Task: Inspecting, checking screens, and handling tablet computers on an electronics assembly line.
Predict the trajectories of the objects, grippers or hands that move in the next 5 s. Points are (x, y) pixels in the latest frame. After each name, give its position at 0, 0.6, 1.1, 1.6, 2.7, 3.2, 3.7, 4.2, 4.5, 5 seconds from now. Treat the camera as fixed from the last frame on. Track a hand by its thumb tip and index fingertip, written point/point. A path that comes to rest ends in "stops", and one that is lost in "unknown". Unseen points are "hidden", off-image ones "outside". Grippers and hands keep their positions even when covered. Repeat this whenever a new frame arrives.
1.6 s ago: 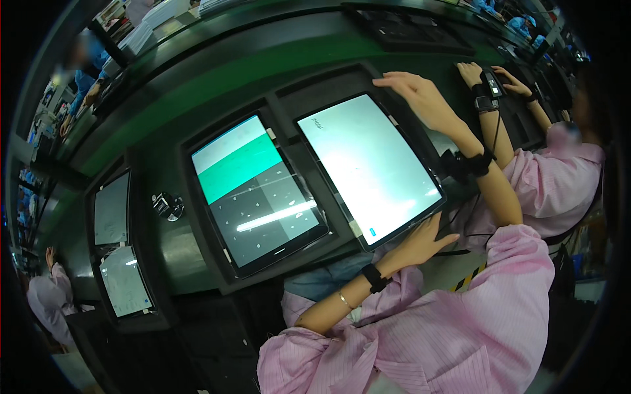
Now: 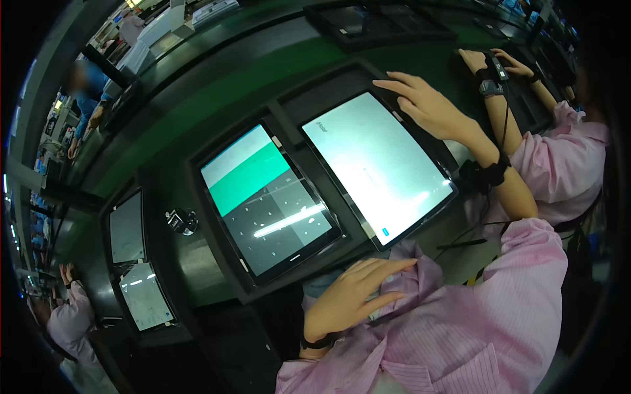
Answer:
left hand: (400, 299)/(409, 264) (327, 275)/(328, 259) (316, 278)/(320, 260) (302, 285)/(305, 266) (230, 271)/(216, 260) (234, 267)/(219, 258) (234, 263)/(218, 255) stops
right hand: (404, 103)/(383, 87) (456, 203)/(441, 196) (414, 214)/(389, 209) (323, 119)/(313, 111) (439, 133)/(434, 120) (439, 138)/(433, 119) (386, 155)/(366, 142) (362, 139)/(347, 129) (360, 135)/(346, 127) (350, 127)/(335, 120)

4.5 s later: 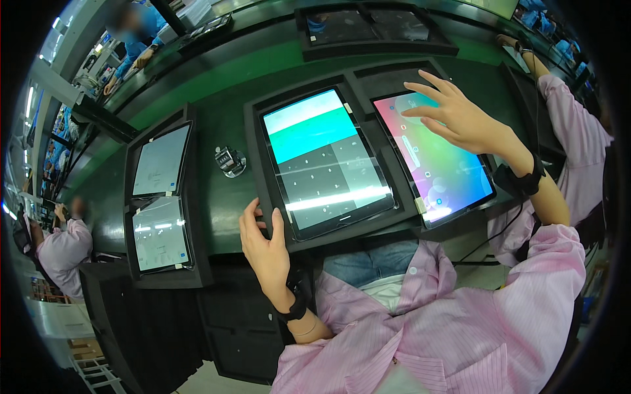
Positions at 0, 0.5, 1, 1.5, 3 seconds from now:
right hand: (428, 121)/(415, 112) (418, 113)/(404, 104) (429, 103)/(412, 95) (475, 110)/(462, 98) (494, 134)/(479, 143)

